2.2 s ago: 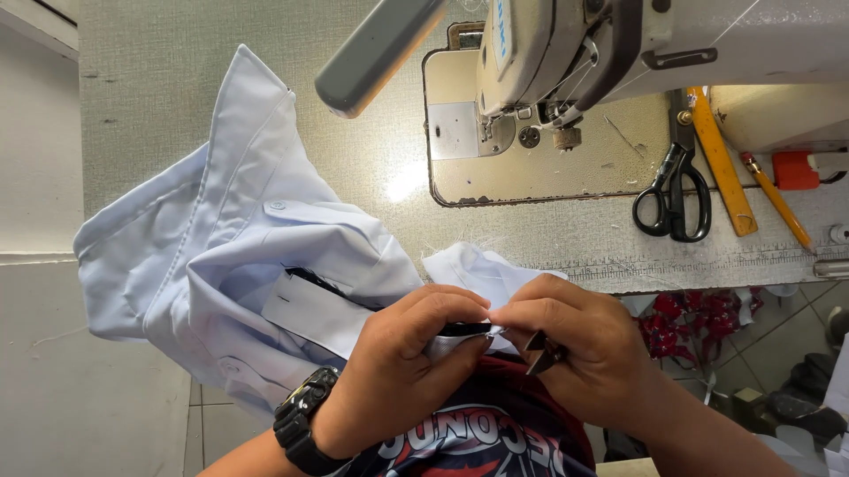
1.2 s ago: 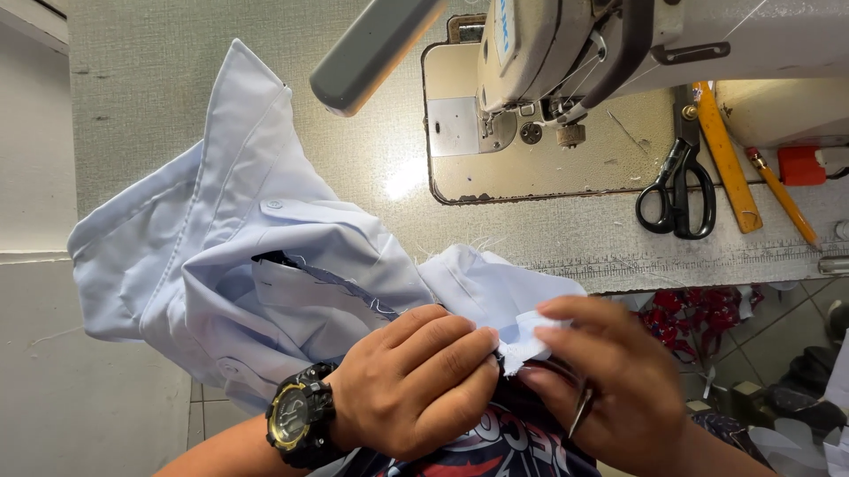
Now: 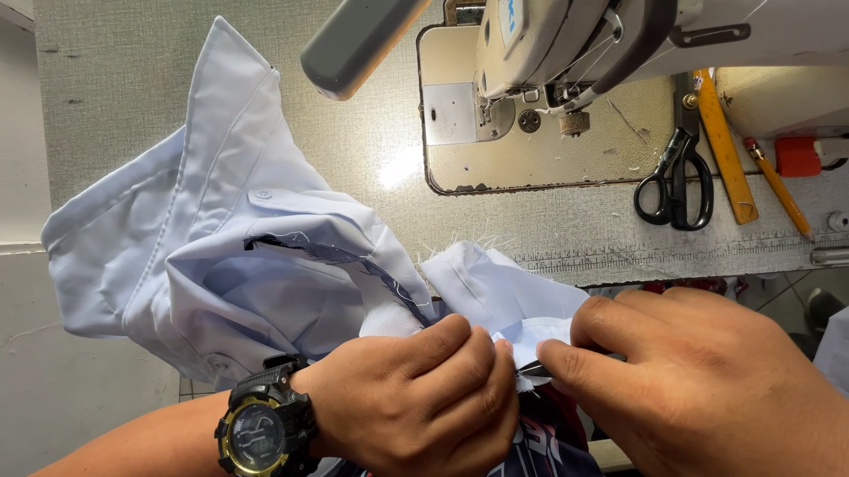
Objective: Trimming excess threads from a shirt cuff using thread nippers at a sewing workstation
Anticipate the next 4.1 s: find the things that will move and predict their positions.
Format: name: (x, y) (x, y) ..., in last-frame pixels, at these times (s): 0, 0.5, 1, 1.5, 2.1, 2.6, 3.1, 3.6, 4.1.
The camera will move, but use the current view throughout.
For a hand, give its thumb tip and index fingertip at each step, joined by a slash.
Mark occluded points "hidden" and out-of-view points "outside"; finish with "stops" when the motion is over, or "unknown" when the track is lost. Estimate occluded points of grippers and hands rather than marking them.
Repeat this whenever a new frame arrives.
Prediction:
light blue shirt cuff with dark lining: (382, 302) (345, 281) (343, 283) (326, 278) (344, 282) (349, 287) (348, 285) (337, 283) (340, 291)
light blue sleeve fabric piece: (504, 298) (489, 293) (494, 286) (501, 285) (498, 289) (491, 291) (489, 292) (487, 287) (478, 283)
dark thread nippers: (537, 370) (566, 361) (571, 378) (526, 410) (550, 382) (519, 366) (514, 366) (508, 384) (540, 342)
left hand: (503, 431)/(517, 376) (475, 362)/(487, 347) (481, 349)/(485, 339) (485, 343)/(477, 338) (467, 355)/(475, 344) (475, 366)/(485, 359) (482, 368)/(488, 363) (475, 347)/(479, 334) (474, 338)/(476, 334)
right hand: (557, 370)/(560, 356) (540, 399)/(530, 311) (533, 345)/(521, 327) (520, 366)/(518, 353) (536, 399)/(539, 344) (524, 377)/(522, 349) (517, 378)/(534, 364) (502, 362)/(495, 330) (507, 340)/(499, 332)

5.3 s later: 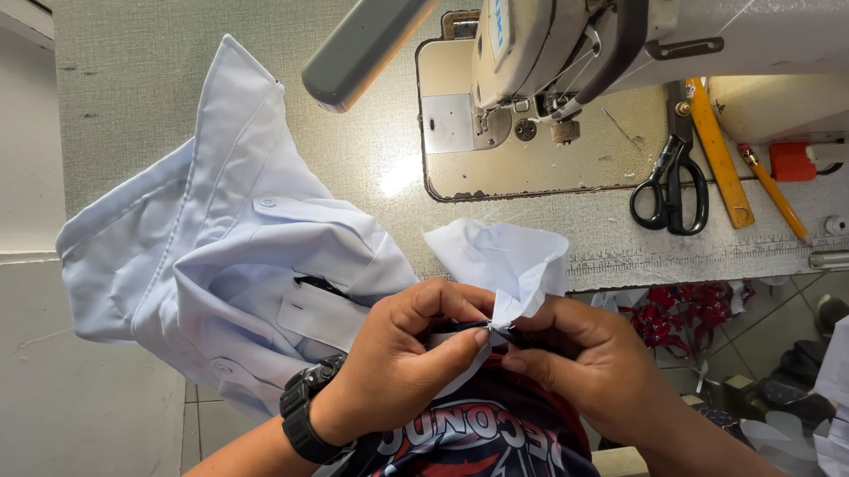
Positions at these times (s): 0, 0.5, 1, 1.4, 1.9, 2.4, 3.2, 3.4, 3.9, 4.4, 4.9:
light blue shirt cuff with dark lining: (332, 321) (332, 320) (329, 318) (335, 314) (328, 300) (316, 315) (334, 327) stops
light blue sleeve fabric piece: (507, 262) (505, 260) (499, 254) (499, 269) (492, 289) (457, 288) (480, 274) (484, 276) stops
dark thread nippers: (537, 342) (544, 336) (541, 335) (532, 371) (569, 377) (563, 323) (557, 302) (526, 348) (510, 333) stops
left hand: (487, 336)/(477, 336) (490, 335)/(485, 335) (483, 336)/(475, 331) (484, 341)/(477, 343) (476, 354)/(467, 359) (466, 344)/(470, 325) (478, 341)/(477, 339) (483, 344)/(485, 337) (489, 345)/(491, 341) (493, 347)/(491, 345) (498, 349)/(496, 344)
right hand: (510, 364)/(504, 332) (510, 353)/(499, 334) (514, 354)/(505, 332) (533, 347)/(518, 317) (563, 406)/(554, 349) (547, 350)/(536, 297) (532, 326)/(542, 268) (528, 357)/(544, 332) (539, 365)/(522, 332) (532, 371)/(525, 336) (535, 368)/(530, 340)

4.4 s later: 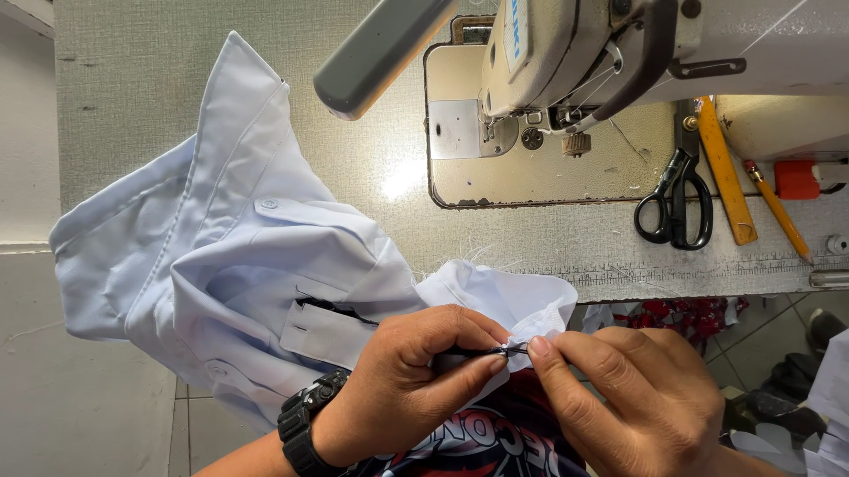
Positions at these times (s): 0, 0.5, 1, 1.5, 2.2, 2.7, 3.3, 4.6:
light blue shirt cuff with dark lining: (338, 339) (339, 341) (450, 374) (407, 310) (478, 345) (467, 334) (479, 406) (500, 353)
light blue sleeve fabric piece: (504, 298) (505, 301) (516, 304) (557, 249) (566, 229) stops
dark thread nippers: (521, 348) (524, 350) (580, 295) (669, 186) (562, 287) (522, 349) (531, 318) (531, 362)
left hand: (503, 361)/(502, 359) (508, 363)/(506, 357) (475, 346)/(467, 352) (388, 275)/(393, 267) (459, 312)/(472, 299) (466, 323)/(471, 316) (478, 333)/(481, 313) (468, 355)/(476, 359)
right hand: (544, 388)/(537, 351) (548, 385)/(542, 355) (557, 299)/(551, 312) (642, 168)/(677, 127) (515, 298)/(506, 294) (484, 327)/(476, 323) (501, 323)/(520, 353) (522, 376)/(536, 338)

